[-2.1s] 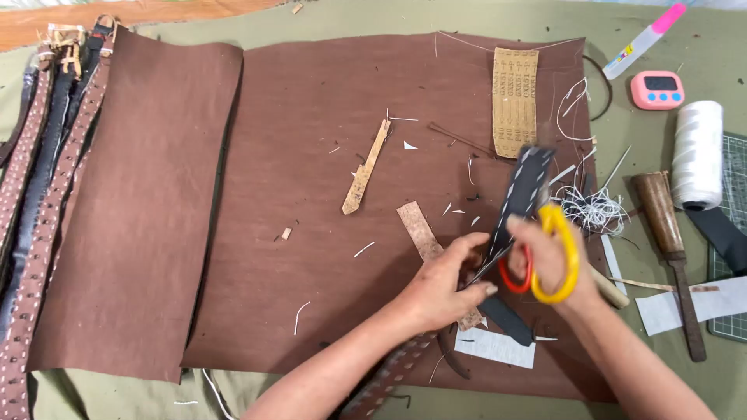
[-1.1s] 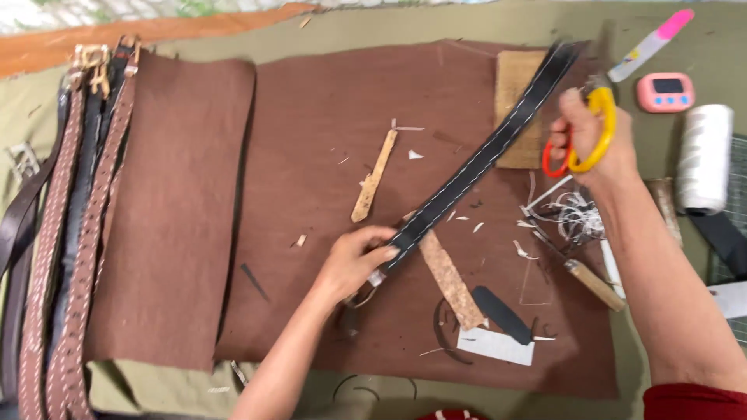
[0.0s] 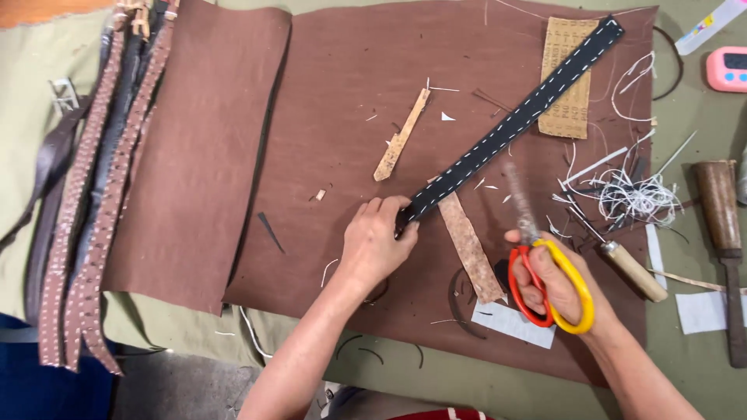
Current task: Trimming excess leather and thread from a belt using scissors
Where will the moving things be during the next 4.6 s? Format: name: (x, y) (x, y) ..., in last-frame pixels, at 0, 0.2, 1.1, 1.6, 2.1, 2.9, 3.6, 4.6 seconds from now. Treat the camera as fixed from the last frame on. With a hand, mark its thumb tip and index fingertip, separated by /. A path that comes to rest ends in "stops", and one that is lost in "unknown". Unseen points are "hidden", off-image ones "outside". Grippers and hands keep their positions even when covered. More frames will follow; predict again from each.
scissors with red and yellow handles: (531, 243) (538, 241) (539, 215) (526, 187) (543, 192) (501, 263) (501, 261) (499, 266)
black belt with white stitching: (504, 132) (500, 123) (508, 103) (520, 128) (512, 118) stops
left hand: (413, 230)/(406, 207) (420, 196)/(429, 199) (441, 214)/(455, 202) (470, 247)/(465, 215) (467, 213)/(461, 197) (451, 203)/(455, 188) (447, 200)/(451, 185) (449, 198)/(461, 191)
right hand: (537, 248)/(511, 242) (544, 249)/(515, 237) (518, 228)/(515, 208) (492, 201)/(506, 181) (521, 198)/(516, 186) (537, 278)/(482, 280) (535, 259)/(480, 279) (497, 260)/(482, 286)

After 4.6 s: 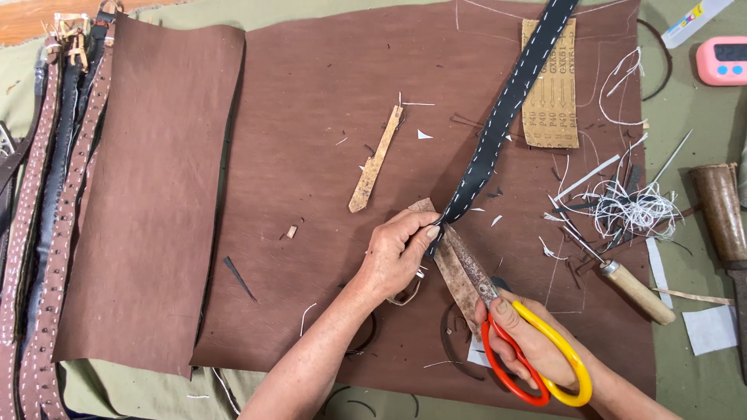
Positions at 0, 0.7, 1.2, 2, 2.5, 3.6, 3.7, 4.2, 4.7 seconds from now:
left hand: (433, 230)/(445, 220) (419, 215)/(430, 214) (423, 218)/(431, 217) (426, 220)/(432, 219) (433, 228)/(439, 229) (424, 220)/(437, 213) stops
right hand: (491, 297)/(477, 323) (513, 296)/(489, 327) (539, 304)/(478, 324) (537, 305)/(474, 318) (521, 294)/(474, 328) (489, 304)/(479, 327) (488, 302)/(478, 328) (522, 304)/(468, 318) (507, 299)/(472, 321)

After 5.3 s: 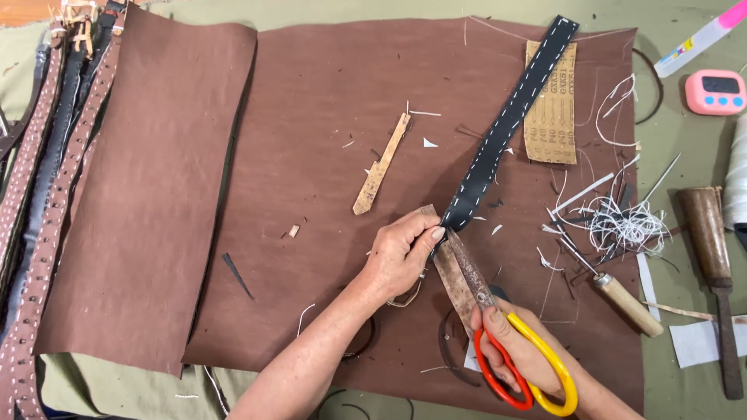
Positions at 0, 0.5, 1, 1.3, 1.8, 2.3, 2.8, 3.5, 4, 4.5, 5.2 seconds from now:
left hand: (439, 229)/(442, 234) (431, 227)/(441, 225) (438, 233)/(432, 205) (438, 234)/(440, 211) (441, 235)/(442, 212) (434, 241)/(445, 203) (435, 244)/(442, 202) (436, 234)/(442, 207) (428, 225)/(432, 213) (432, 231)/(442, 220) (436, 233)/(439, 221)
right hand: (484, 306)/(477, 329) (493, 309)/(490, 330) (498, 302)/(487, 328) (533, 317)/(484, 325) (523, 305)/(479, 324) (509, 308)/(483, 329) (508, 301)/(484, 332) (509, 298)/(487, 331) (544, 313)/(526, 350) (531, 304)/(480, 330) (541, 310)/(477, 332)

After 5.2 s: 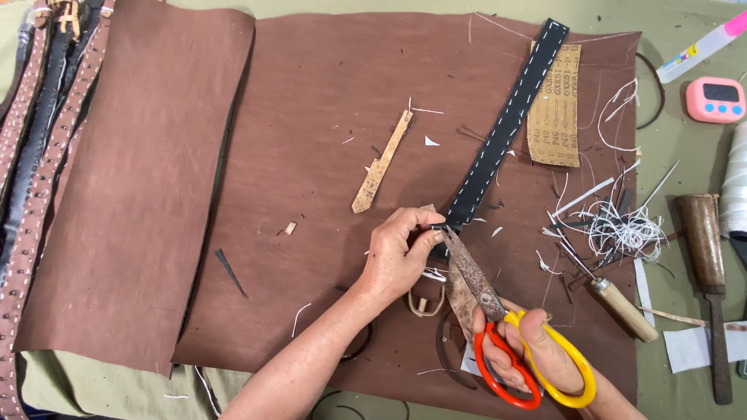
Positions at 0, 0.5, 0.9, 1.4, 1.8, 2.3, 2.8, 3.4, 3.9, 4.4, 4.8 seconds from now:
scissors with red and yellow handles: (496, 312) (497, 310) (498, 316) (496, 313) (496, 318) (499, 319) (497, 312) (499, 314) (511, 316) (504, 317) (502, 316)
right hand: (542, 315)/(475, 334) (541, 313)/(475, 331) (517, 322)/(475, 330) (516, 323)/(472, 340) (500, 330)/(475, 336) (496, 325)/(490, 342) (484, 319)/(490, 338) (484, 326)/(483, 337) (539, 313)/(491, 337) (528, 329)/(479, 336) (520, 324)/(483, 341)

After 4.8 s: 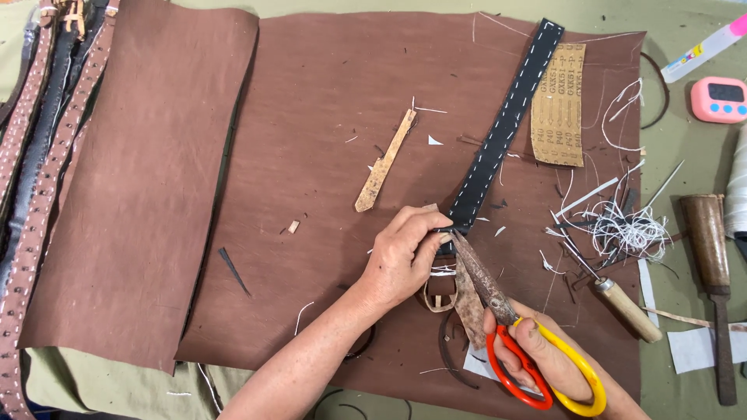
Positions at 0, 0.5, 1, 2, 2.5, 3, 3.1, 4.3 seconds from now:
left hand: (438, 234)/(448, 221) (433, 237)/(446, 232) (416, 238)/(442, 231) (437, 240)/(445, 226) (439, 234)/(445, 224) stops
right hand: (524, 322)/(487, 340) (503, 320)/(486, 341) (488, 321)/(501, 343) (491, 324)/(494, 337) (513, 316)/(484, 329) (536, 310)/(488, 333) (538, 309)/(490, 334) (556, 302)/(486, 339)

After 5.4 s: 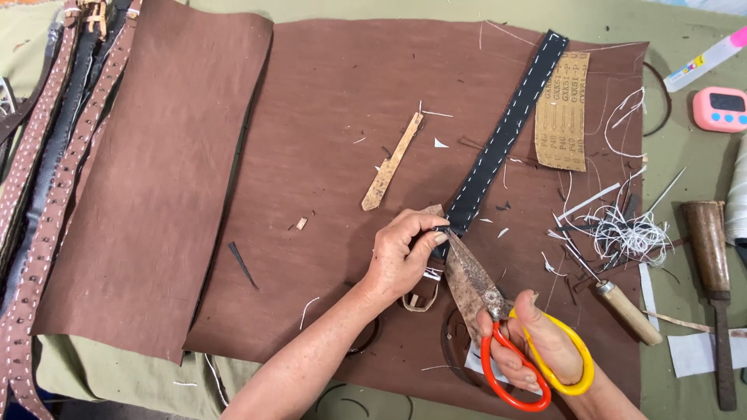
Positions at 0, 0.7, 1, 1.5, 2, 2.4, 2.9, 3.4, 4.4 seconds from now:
scissors with red and yellow handles: (497, 309) (499, 310) (500, 305) (503, 305) (500, 304) (511, 309) (502, 309) (499, 304) (553, 294)
right hand: (530, 294)/(487, 343) (520, 311)/(486, 338) (551, 301)/(482, 333) (550, 299)/(489, 335) (547, 301)/(490, 346) (570, 319)/(489, 337) (552, 303)/(486, 338) (538, 293)/(486, 334) (592, 285)/(526, 319)

